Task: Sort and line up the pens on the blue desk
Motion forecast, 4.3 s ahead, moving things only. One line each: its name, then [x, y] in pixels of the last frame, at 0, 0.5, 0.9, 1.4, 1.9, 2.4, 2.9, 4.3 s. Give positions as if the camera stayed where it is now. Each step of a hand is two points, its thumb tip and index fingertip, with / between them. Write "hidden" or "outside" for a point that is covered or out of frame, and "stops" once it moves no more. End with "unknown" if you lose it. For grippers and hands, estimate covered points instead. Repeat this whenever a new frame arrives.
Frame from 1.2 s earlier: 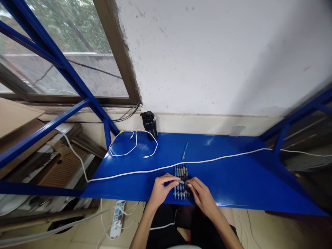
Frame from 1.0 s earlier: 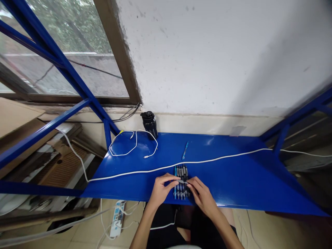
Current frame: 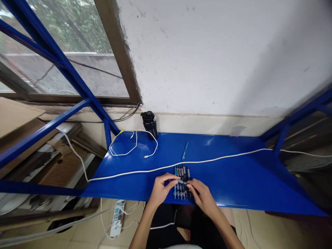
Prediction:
grey and black pen: [186, 184] [186, 185] [189, 185] [221, 184] [237, 190] [237, 191] [228, 190] [190, 182]
light blue pen: [185, 150] [185, 150] [185, 150] [185, 150] [185, 150] [185, 150] [185, 150] [174, 187]
left hand: [178, 180]/[180, 179] [178, 181]/[180, 179] [179, 183]/[180, 179] [196, 201]/[199, 190] [191, 192]/[196, 187] [191, 192]/[195, 184] [186, 153]/[184, 151] [178, 190]/[179, 186]
right hand: [190, 188]/[185, 186] [189, 188]/[185, 186] [191, 186]/[190, 183] [234, 175]/[230, 179] [256, 182]/[252, 196] [259, 184]/[252, 196] [240, 186]/[226, 183] [182, 194]/[183, 190]

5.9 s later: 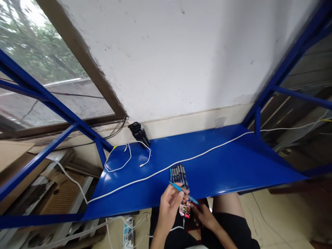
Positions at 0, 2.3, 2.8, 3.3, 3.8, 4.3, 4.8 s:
light blue pen: [183, 193] [201, 170] [201, 169] [202, 170] [201, 172] [199, 174] [192, 177]
right hand: [189, 204]/[190, 210] [203, 171]/[198, 175] [199, 171]/[197, 171] [200, 171]/[200, 173] [201, 172]/[198, 178] [200, 174]/[196, 179] [195, 181]/[191, 183]

